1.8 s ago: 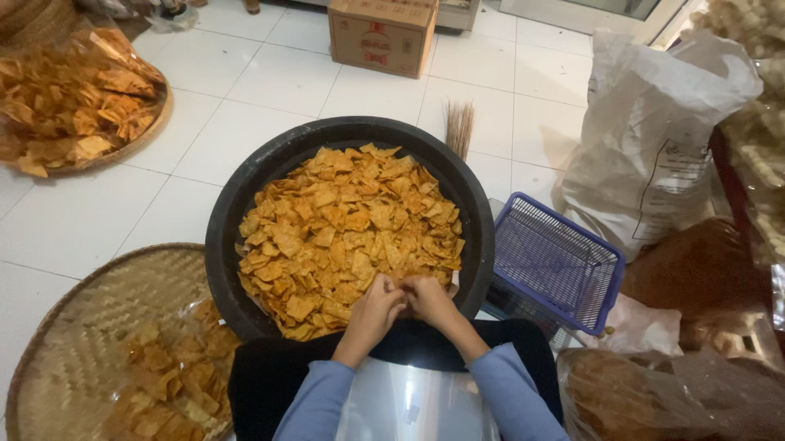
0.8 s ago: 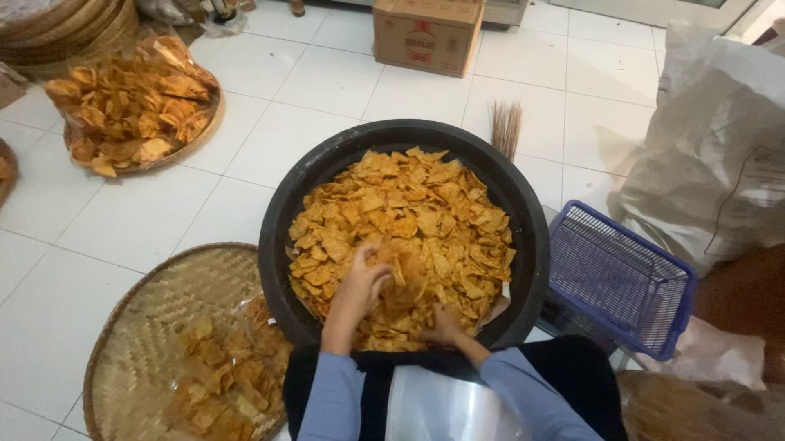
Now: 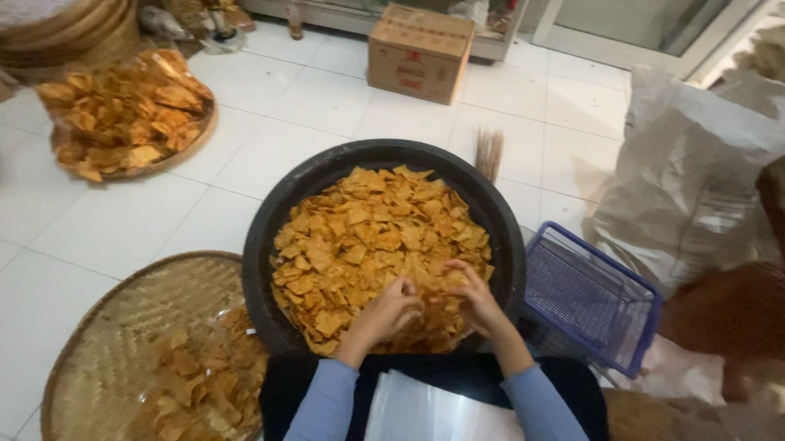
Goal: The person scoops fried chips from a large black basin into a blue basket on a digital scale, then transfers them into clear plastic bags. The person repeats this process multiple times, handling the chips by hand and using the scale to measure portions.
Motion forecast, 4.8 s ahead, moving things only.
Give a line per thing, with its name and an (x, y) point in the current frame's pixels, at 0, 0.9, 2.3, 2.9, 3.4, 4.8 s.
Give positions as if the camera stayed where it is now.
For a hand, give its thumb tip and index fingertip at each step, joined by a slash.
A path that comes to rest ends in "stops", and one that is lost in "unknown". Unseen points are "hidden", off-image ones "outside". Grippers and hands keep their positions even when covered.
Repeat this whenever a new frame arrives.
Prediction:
clear plastic bag of chips: (429, 306) (402, 295) (427, 327) (423, 328) (459, 319) (605, 327)
left hand: (418, 316)/(419, 310) (390, 280)/(389, 275) (425, 325)/(425, 316) (415, 332)/(415, 325) (429, 338)/(436, 316) (369, 333)/(377, 320)
right hand: (452, 290)/(447, 265) (409, 342)/(418, 319) (444, 322)/(441, 313) (492, 306)/(489, 299) (493, 295)/(486, 293) (482, 312)/(480, 295)

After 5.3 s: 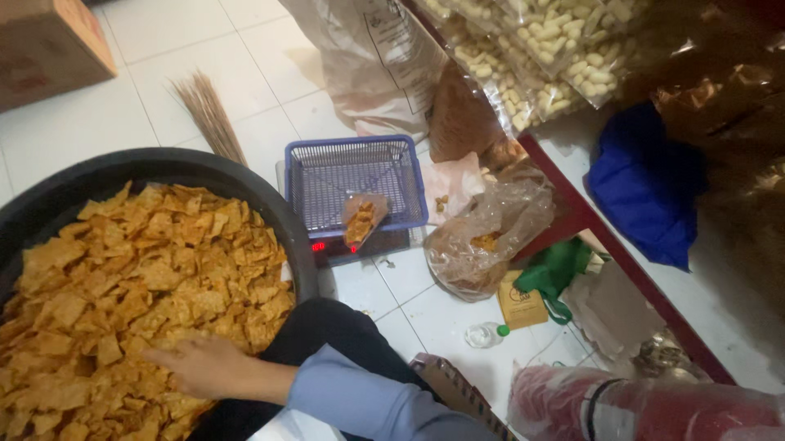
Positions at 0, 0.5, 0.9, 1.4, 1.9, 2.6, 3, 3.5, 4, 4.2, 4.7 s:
clear plastic bag of chips: (362, 222) (362, 222) (362, 222) (350, 222) (347, 225) (221, 394) (218, 401) outside outside outside outside
right hand: (185, 385)/(147, 350) (233, 356)/(233, 349) (263, 324)/(226, 305) (334, 243)/(340, 239) (365, 213)/(375, 209) (244, 344)/(240, 343) (235, 354)/(246, 341) (266, 289)/(266, 283) (263, 301)/(266, 293) (271, 303)/(272, 295) (279, 300)/(280, 292)

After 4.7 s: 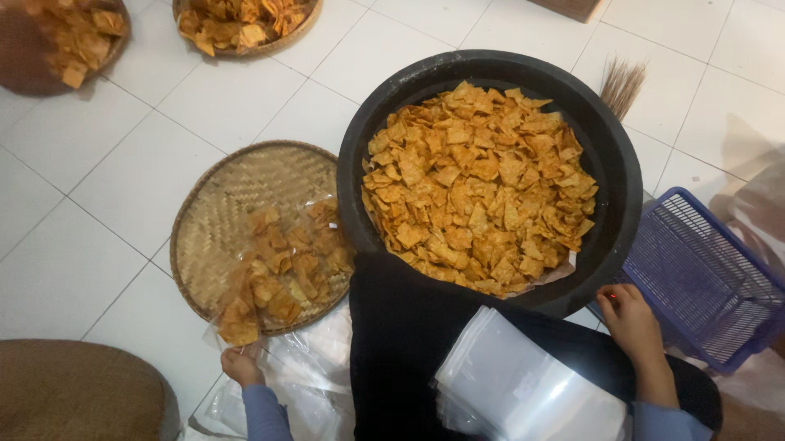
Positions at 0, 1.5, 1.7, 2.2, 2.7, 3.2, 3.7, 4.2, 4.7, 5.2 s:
clear plastic bag of chips: (238, 321) (247, 297) stops
clear plastic bag for chips: hidden hidden hidden hidden outside (600, 412) (584, 390) stops
left hand: (223, 341)/(231, 336) (452, 344)/(452, 325) outside/(563, 425) outside outside (600, 428)/(603, 424) (647, 424)/(627, 422) (634, 415)/(626, 416) (618, 416)/(615, 413) outside/(626, 403)
right hand: (600, 298)/(602, 292) (588, 306)/(590, 300) (592, 306)/(594, 300) (597, 308)/(598, 300) (601, 311)/(602, 303) (623, 302)/(621, 298) (613, 293)/(613, 290) (614, 293)/(612, 289) (609, 291)/(608, 288) (620, 293)/(617, 287)

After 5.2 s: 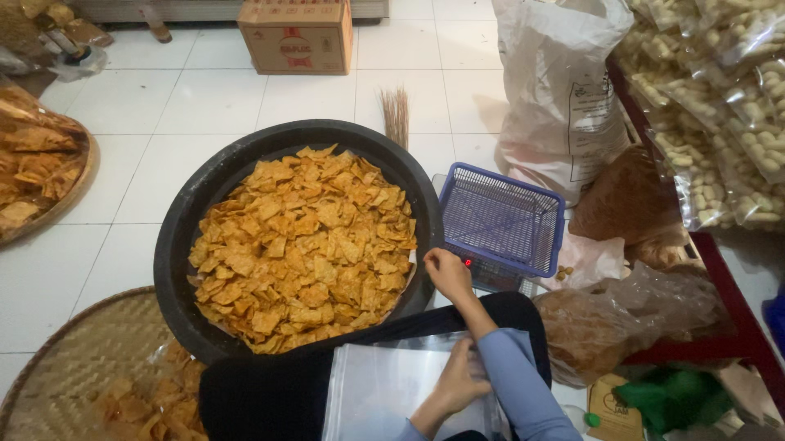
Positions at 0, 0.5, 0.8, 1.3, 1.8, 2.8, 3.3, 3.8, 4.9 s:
clear plastic bag for chips: (448, 355) (348, 295) (288, 265) (263, 258) (266, 256) (276, 265) (264, 274) (272, 274) (305, 271)
left hand: (484, 377)/(475, 340) (333, 307)/(341, 285) (295, 275)/(299, 264) (321, 280)/(323, 275) (331, 282)/(329, 275) (246, 258)/(246, 248) (244, 257)/(248, 257) (254, 259)/(251, 254) (285, 255)/(289, 250)
right hand: (429, 261)/(427, 258) (433, 253)/(432, 249) (385, 266)/(382, 254) (325, 297)/(315, 283) (312, 290)/(297, 266) (297, 286)/(303, 261) (307, 324)/(295, 291) (322, 335)/(313, 312) (312, 258)/(308, 244)

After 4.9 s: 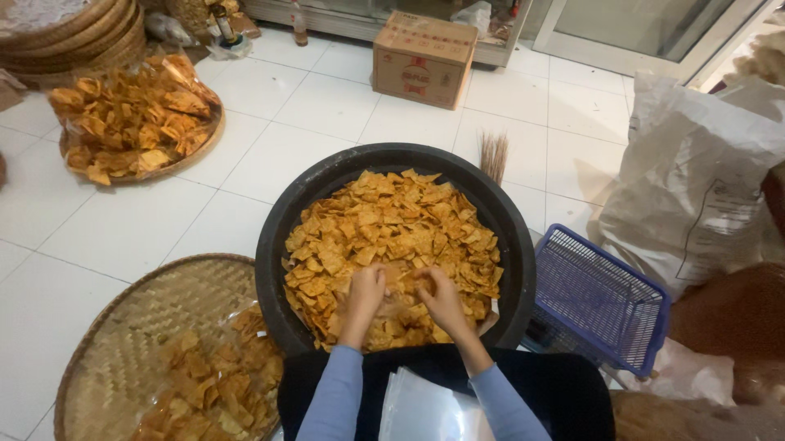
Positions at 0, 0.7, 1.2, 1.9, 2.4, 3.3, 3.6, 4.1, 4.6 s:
clear plastic bag for chips: (400, 294) (383, 284) (386, 292) (417, 292) (410, 290) (393, 295) (397, 285) (400, 288) (418, 283)
left hand: (383, 272)/(386, 267) (370, 262)/(370, 247) (376, 268)/(376, 257) (399, 275)/(398, 260) (394, 271)/(395, 259) (376, 271)/(382, 270) (395, 281)/(384, 252) (395, 286)/(380, 273) (404, 291)/(403, 284)
right hand: (414, 284)/(413, 269) (363, 329)/(374, 298) (380, 353)/(373, 325) (442, 280)/(455, 253) (429, 295)/(424, 269) (412, 325)/(429, 299) (413, 356)/(412, 328) (414, 349)/(411, 335) (456, 277)/(455, 242)

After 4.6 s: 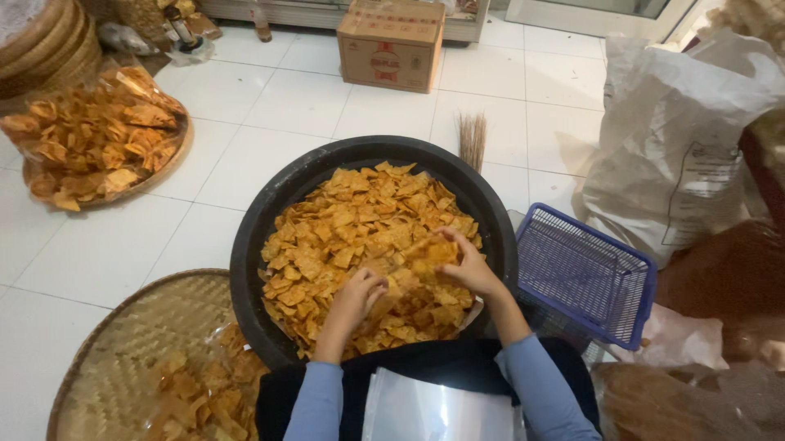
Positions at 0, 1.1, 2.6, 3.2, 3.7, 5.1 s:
clear plastic bag for chips: (400, 282) (394, 298) (400, 291) (400, 303) (391, 296) (412, 296)
right hand: (438, 271)/(434, 236) (401, 275)/(402, 242) (416, 277)/(413, 265) (411, 283)/(403, 249) (439, 292)/(434, 278) (431, 282)/(427, 266)

